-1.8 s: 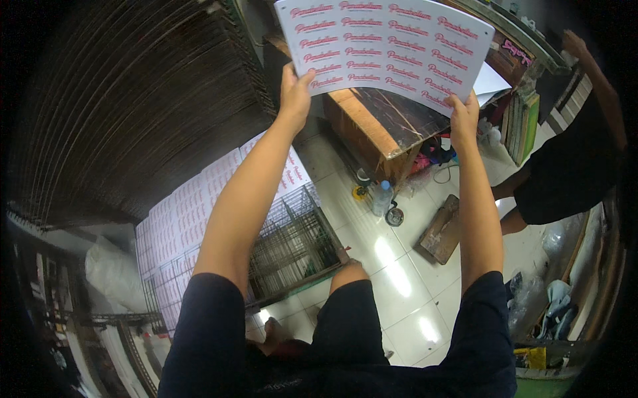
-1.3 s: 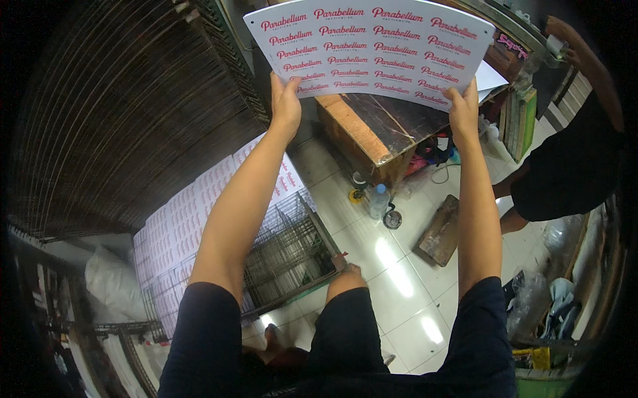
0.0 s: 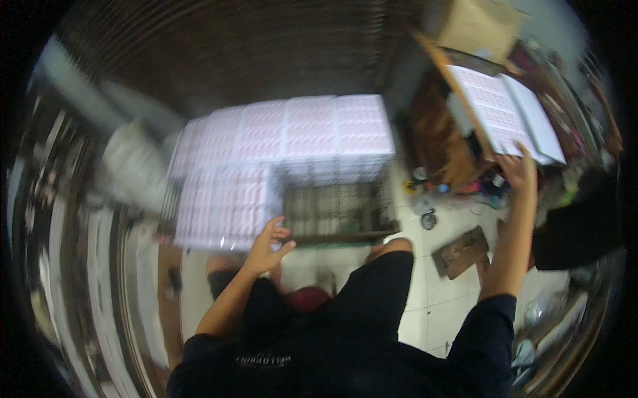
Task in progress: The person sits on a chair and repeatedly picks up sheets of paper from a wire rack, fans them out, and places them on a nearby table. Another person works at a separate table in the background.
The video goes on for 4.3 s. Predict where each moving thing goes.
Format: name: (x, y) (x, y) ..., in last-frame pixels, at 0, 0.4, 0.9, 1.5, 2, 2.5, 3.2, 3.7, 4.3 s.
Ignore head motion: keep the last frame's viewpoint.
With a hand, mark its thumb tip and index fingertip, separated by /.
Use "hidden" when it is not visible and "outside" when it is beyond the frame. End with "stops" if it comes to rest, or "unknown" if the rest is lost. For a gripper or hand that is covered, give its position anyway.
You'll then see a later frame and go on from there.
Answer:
stack of white sheets with red logos: (239, 204) (239, 204) (239, 204) (233, 207) (253, 262) (181, 204) (185, 210) (183, 201) (178, 209)
left hand: (293, 245)/(282, 218) (232, 230)/(213, 222) (214, 230)/(209, 232) (208, 226)/(205, 229) (208, 226)/(215, 230) (179, 230)/(211, 211) (179, 232)/(186, 221) (176, 230)/(182, 225) (179, 227)/(169, 227)
right hand: (518, 144)/(510, 140) (344, 234)/(348, 226) (281, 236)/(304, 236) (283, 235)/(291, 233) (293, 245)/(302, 228) (201, 233)/(184, 203) (304, 251)/(313, 249) (305, 249)/(303, 250) (300, 249)/(301, 247)

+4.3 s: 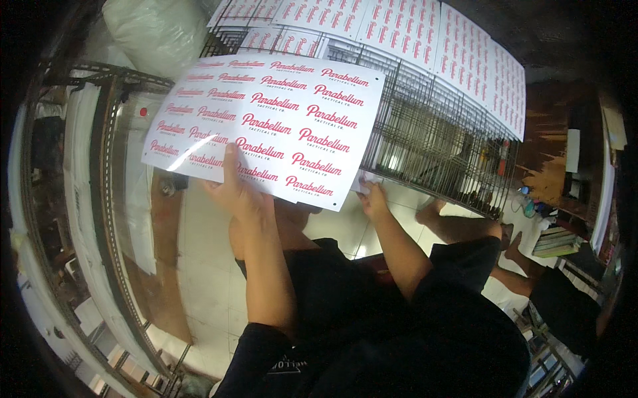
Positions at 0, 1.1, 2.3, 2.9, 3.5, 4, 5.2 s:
stack of white sheets with red logos: (261, 124) (405, 81) (321, 96) (310, 96) (329, 82) (261, 100) (248, 222)
left hand: (232, 145)/(203, 136) (260, 146)/(299, 99) (250, 139)/(259, 117) (263, 135)/(261, 113) (304, 103)/(295, 86) (235, 151)/(235, 134) (230, 271)/(228, 245)
right hand: (365, 180)/(365, 176) (533, 208)/(533, 164) (363, 175)/(367, 173) (440, 220)/(427, 209) (579, 172)/(584, 126) (463, 55)/(460, 37) (327, 116)/(329, 119)

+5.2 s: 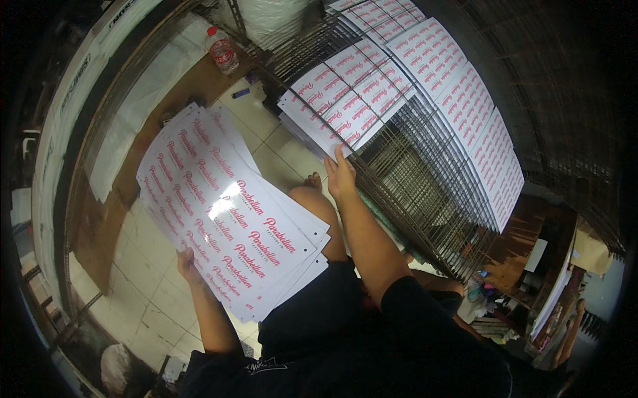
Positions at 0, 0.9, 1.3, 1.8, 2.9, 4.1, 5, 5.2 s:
stack of white sheets with red logos: (229, 214) (266, 218) (253, 233) (254, 231) (252, 229) (258, 226) (290, 240) (303, 230)
left hand: (189, 249)/(194, 220) (209, 251)/(207, 216) (212, 256)/(209, 220) (216, 253)/(213, 222) (215, 254)/(212, 222) (227, 248)/(227, 214) (248, 251)/(252, 222) (246, 262)/(250, 218)
right hand: (339, 147)/(336, 149) (341, 297)/(344, 234) (330, 300)/(319, 257) (331, 147)/(328, 153) (336, 171)/(337, 175) (336, 138)/(329, 140) (367, 294)/(383, 260) (367, 295)/(375, 241)

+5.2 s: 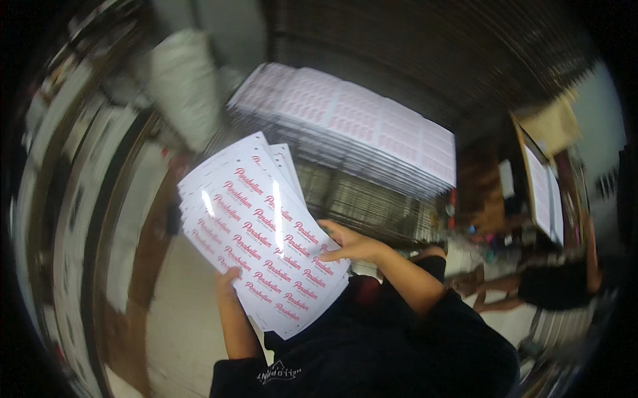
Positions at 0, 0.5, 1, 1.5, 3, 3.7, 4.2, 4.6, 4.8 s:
stack of white sheets with red logos: (264, 234) (388, 207) (552, 207) (543, 209) (537, 215) (545, 208) (540, 209) (552, 220) (552, 223)
left hand: (238, 269)/(236, 248) (333, 225)/(292, 179) (531, 245)/(560, 211) (542, 179)/(560, 175) (521, 188)/(517, 158) (519, 176)/(518, 158) (513, 178)/(512, 166) (535, 168)/(539, 153) (569, 161)/(584, 133)
right hand: (322, 256)/(316, 225) (431, 275)/(445, 243) (572, 234)/(579, 214) (558, 227)/(571, 206) (545, 254)/(551, 252) (542, 254)/(551, 249) (534, 253)/(544, 247) (535, 266)/(545, 258) (535, 265)/(543, 258)

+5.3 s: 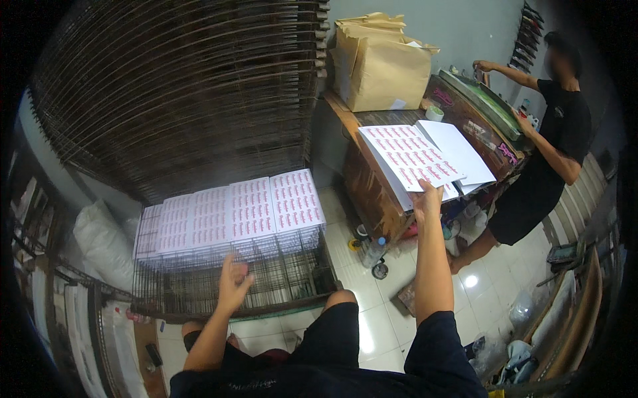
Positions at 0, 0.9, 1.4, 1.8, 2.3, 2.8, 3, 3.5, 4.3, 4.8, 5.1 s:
stack of white sheets with red logos: (409, 155) (412, 164) (411, 161) (410, 159) (407, 156) (411, 141) (404, 153) (412, 145) (415, 148) stops
left hand: (256, 276)/(238, 252) (249, 331)/(232, 312) (232, 332)/(214, 315) (223, 333)/(204, 318) (233, 325)/(215, 308) (345, 183)/(332, 148) (382, 144)/(362, 116) (378, 124)/(368, 106) (372, 123)/(378, 93) (373, 130)/(363, 119) (373, 135)/(363, 123)
right hand: (423, 181)/(437, 171) (427, 187)/(442, 208) (411, 171)/(434, 202) (427, 172)/(425, 197) (423, 172)/(426, 173) (439, 170)/(440, 162) (442, 181)/(445, 171) (449, 175)/(459, 164) (470, 157)/(475, 128) (460, 170)/(474, 157) (456, 178)/(458, 172)

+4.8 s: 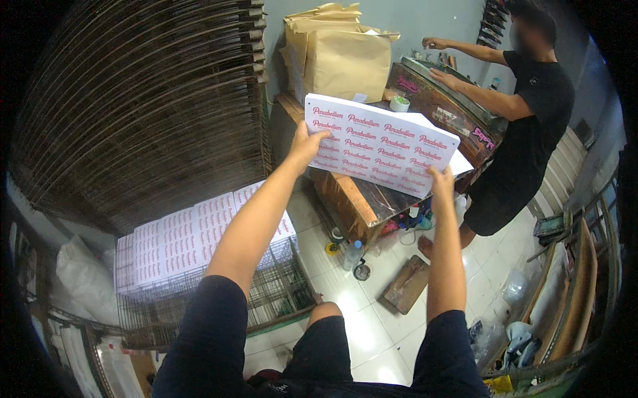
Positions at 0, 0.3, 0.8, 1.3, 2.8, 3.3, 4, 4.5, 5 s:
stack of white sheets with red logos: (379, 146) (377, 146) (379, 142) (382, 137) (384, 172) (378, 166) (373, 178) stops
left hand: (327, 133)/(315, 121) (327, 138)/(315, 126) (328, 145)/(316, 131) (329, 139)/(319, 129) (345, 125)/(330, 88) (252, 314)/(237, 296) (233, 378)/(214, 363) (239, 387)/(215, 369) (198, 381)/(183, 369)
right hand: (429, 165)/(444, 149) (425, 174)/(427, 167) (423, 175)/(425, 168) (425, 173)/(429, 164) (394, 209)/(400, 195) (399, 192)/(400, 184) (370, 319)/(368, 316) (367, 330)/(365, 328) (377, 337)/(376, 334)

